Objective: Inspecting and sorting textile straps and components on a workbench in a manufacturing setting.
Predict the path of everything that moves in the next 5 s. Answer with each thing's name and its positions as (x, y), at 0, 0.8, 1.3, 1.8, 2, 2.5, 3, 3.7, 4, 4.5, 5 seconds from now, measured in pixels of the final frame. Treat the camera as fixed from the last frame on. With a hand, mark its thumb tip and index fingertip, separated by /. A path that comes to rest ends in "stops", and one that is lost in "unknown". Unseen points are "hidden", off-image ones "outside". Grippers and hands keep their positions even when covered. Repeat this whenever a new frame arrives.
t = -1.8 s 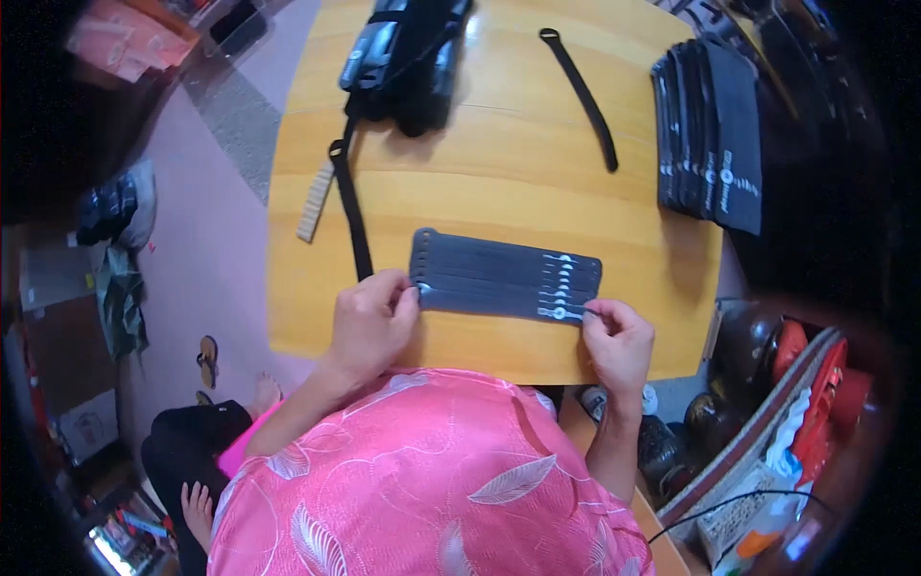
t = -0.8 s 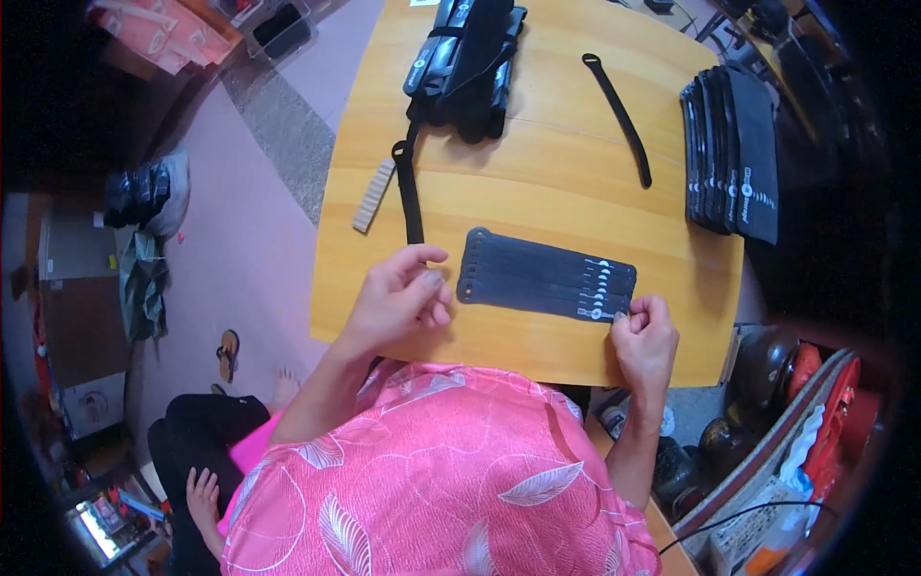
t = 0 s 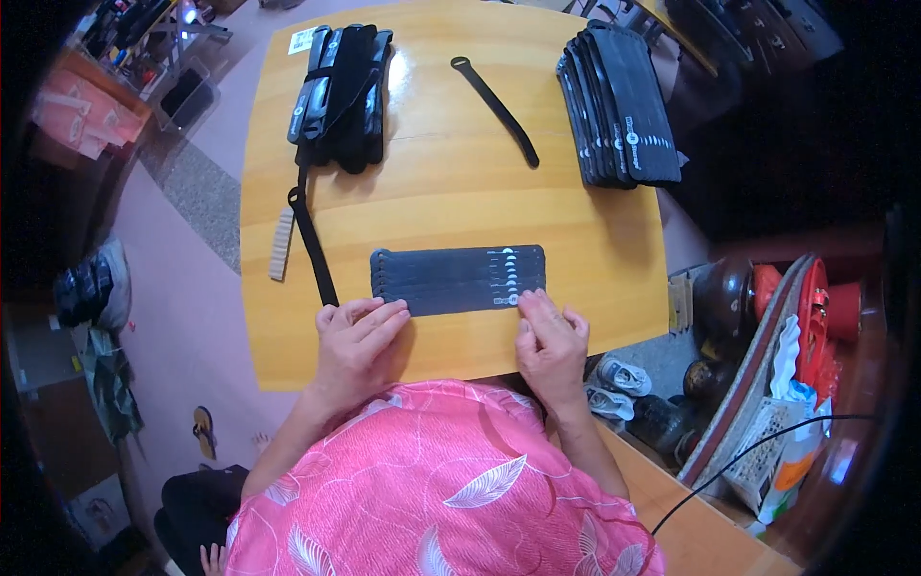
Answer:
black hook-and-loop strap: (499, 108) (503, 104) (433, 346) (459, 339) (468, 331) (460, 316) (464, 314) (462, 312) (458, 310) (475, 306) (475, 306)
left hand: (393, 345)/(404, 318) (334, 329)/(330, 306) (367, 329)/(370, 282) (375, 336)/(377, 330) (383, 336)/(385, 333) (373, 322)/(377, 325) (380, 319)/(379, 322) (375, 319)/(373, 322) (375, 318)/(368, 315) (353, 316)/(362, 315) (390, 310)/(395, 264)
right hand: (527, 328)/(525, 301) (522, 137)/(527, 137) (494, 370)/(492, 372) (540, 342)/(533, 339) (553, 329)/(547, 328) (544, 306)/(542, 308) (549, 302)/(549, 305) (544, 300)/(546, 306) (538, 301)/(545, 307) (548, 303)/(563, 283) (401, 291)/(410, 244)

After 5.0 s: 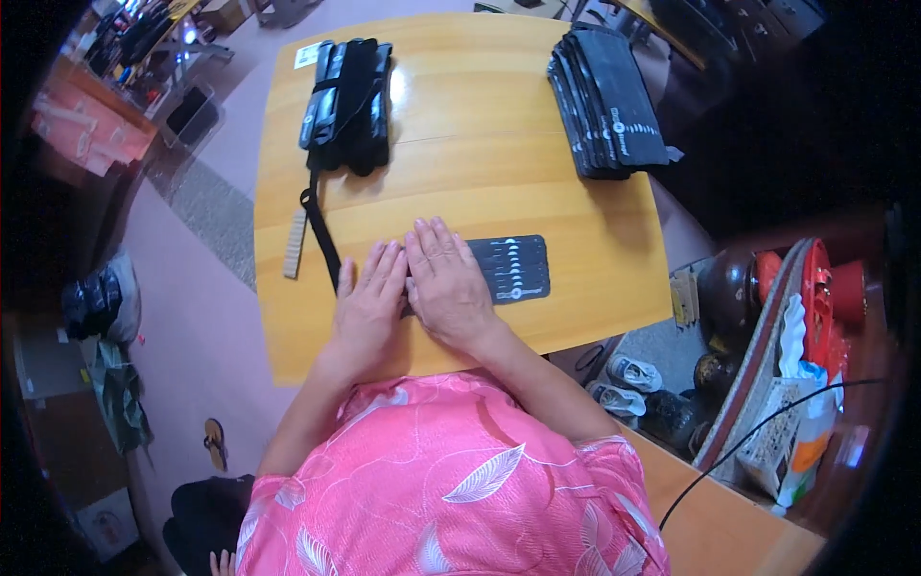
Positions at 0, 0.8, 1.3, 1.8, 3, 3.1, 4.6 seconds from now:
black hook-and-loop strap: (325, 245) (328, 264) (321, 282) (355, 275) (386, 357) (399, 351) (468, 307)
left hand: (401, 302)/(405, 256) (336, 251)/(307, 224) (318, 240)/(306, 224) (335, 222)/(332, 212) (322, 353)/(323, 331) (336, 350)/(341, 324) (387, 321)/(386, 318)
right hand: (411, 282)/(418, 236) (551, 249)/(539, 211) (375, 243)/(365, 204) (328, 183)/(311, 157) (422, 369)/(413, 363) (436, 367)/(428, 360) (553, 295)/(552, 294)

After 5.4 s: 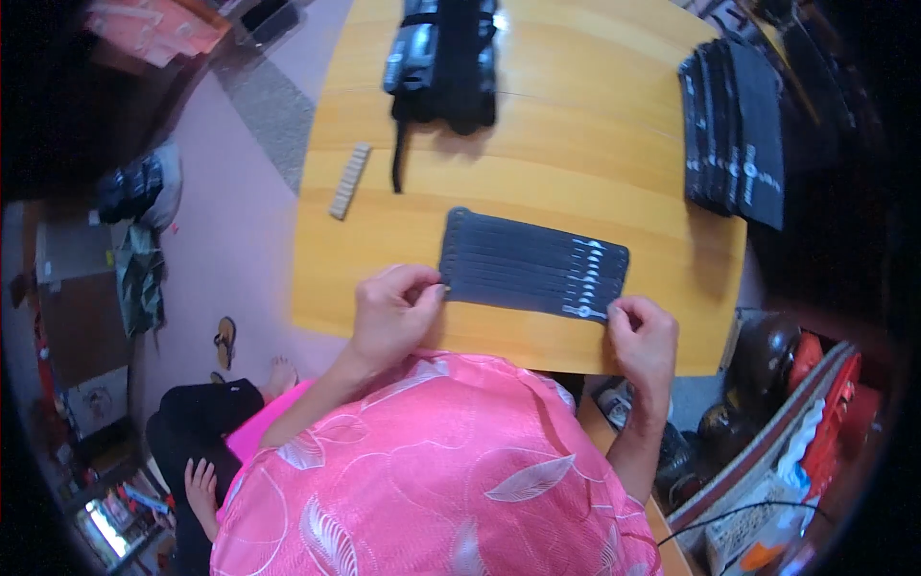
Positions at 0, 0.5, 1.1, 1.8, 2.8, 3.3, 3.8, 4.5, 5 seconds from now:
panel of overlapping black straps: (534, 265) (534, 265) (534, 265) (534, 265) (531, 257) (536, 259) (595, 188) (436, 223) (612, 160)
left hand: (435, 288)/(434, 280) (435, 287)/(434, 282) (433, 285)/(432, 280) (526, 275)/(514, 207) (402, 211)/(434, 188) (381, 217)/(408, 211) (388, 212)/(415, 202) (406, 194)/(461, 168) (425, 249)/(456, 172)
right hand: (618, 312)/(616, 311) (617, 311)/(615, 311) (610, 307)/(614, 312) (532, 257)/(542, 227) (607, 250)/(630, 235) (623, 237)/(632, 252) unknown

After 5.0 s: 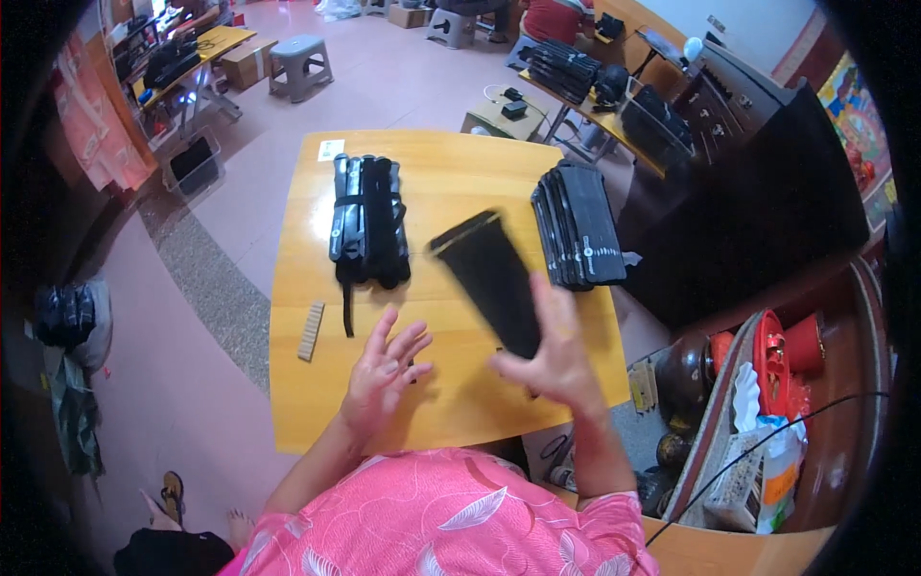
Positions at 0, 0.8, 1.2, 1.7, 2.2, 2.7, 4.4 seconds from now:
panel of overlapping black straps: (495, 284) (590, 213) (584, 214) (597, 220) stops
large tied bundle of black straps: (368, 222) (368, 222) (368, 222) (368, 222) (377, 223) (377, 222) (376, 241)
left hand: (392, 363)/(396, 314) (402, 371)/(399, 331) (407, 372)/(402, 336) (397, 350)/(392, 315) (381, 214)/(374, 186) (385, 212)/(377, 172) (396, 181)/(402, 181)
right hand: (496, 359)/(543, 274) (579, 236)/(621, 205) (569, 245)/(607, 217) (460, 236)/(463, 216) (370, 176)/(384, 172) (379, 176)/(393, 174) (397, 173)/(405, 156)

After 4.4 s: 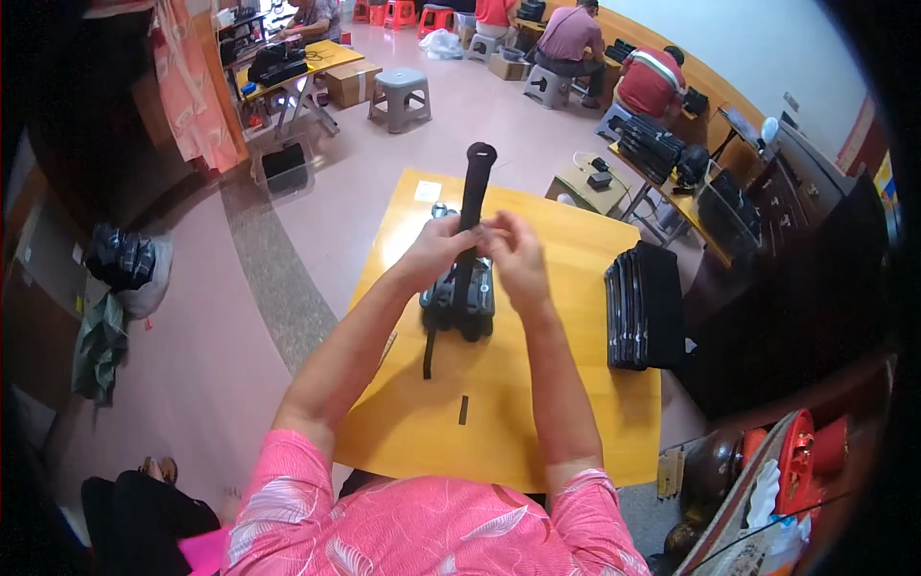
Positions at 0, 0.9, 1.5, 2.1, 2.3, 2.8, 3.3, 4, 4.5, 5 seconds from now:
large tied bundle of black straps: (458, 288) (460, 272) (455, 247) stops
thin stack of black straps: (469, 223) (379, 199) (393, 332) (414, 370) (434, 395) (476, 450) (483, 433) (472, 434) (474, 442) (478, 434)
left hand: (486, 238)/(491, 238) (387, 196)/(394, 208) (390, 346)/(405, 328) (408, 368)/(425, 358) (426, 399)/(441, 387) (482, 450)/(494, 419) (487, 439)/(493, 427) (487, 443)/(492, 437) stops
right hand: (489, 231)/(497, 216) (476, 254)/(482, 248) (451, 301)/(474, 256) (460, 445)/(460, 413) (494, 433)/(487, 425) (491, 448)/(490, 436) (502, 436)/(496, 426) (497, 438)/(496, 433) (497, 443)/(489, 441) (493, 438)/(490, 446)

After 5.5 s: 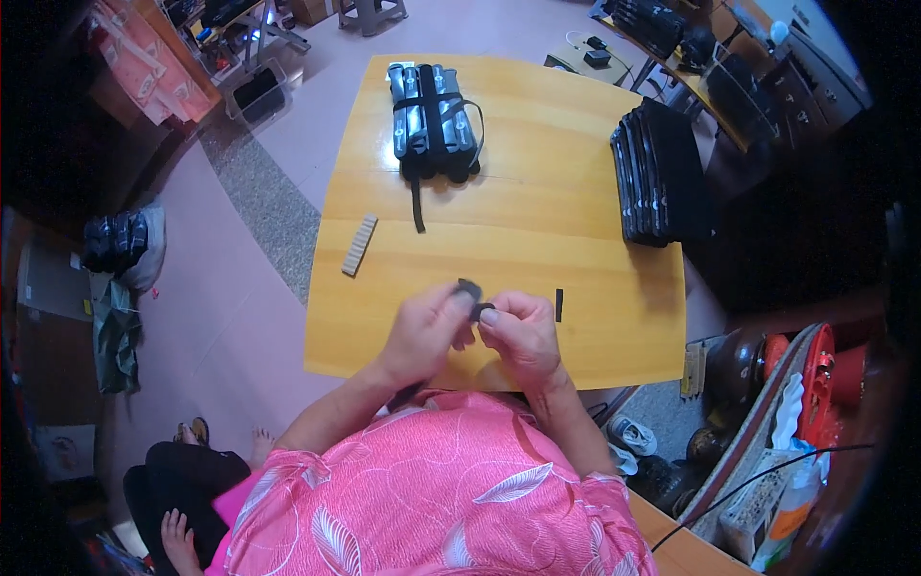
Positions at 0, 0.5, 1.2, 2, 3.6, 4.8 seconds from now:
thin stack of black straps: (439, 331) (266, 264) (411, 347) (444, 339) (247, 265) (440, 332)
black hook-and-loop strap: (484, 310) (604, 159) (585, 197) stops
black hook-and-loop strap: hidden hidden hidden hidden (603, 211) (556, 201)
left hand: (453, 291)/(464, 303) (215, 226)/(227, 221) (433, 303)/(444, 297) (469, 349)/(469, 333) (204, 236)/(214, 233) (460, 345)/(469, 329)
right hand: (489, 320)/(488, 330) (646, 254)/(636, 254) (549, 293)/(544, 312) (477, 336)/(469, 340) (680, 324)/(676, 320) (475, 332)/(471, 333)

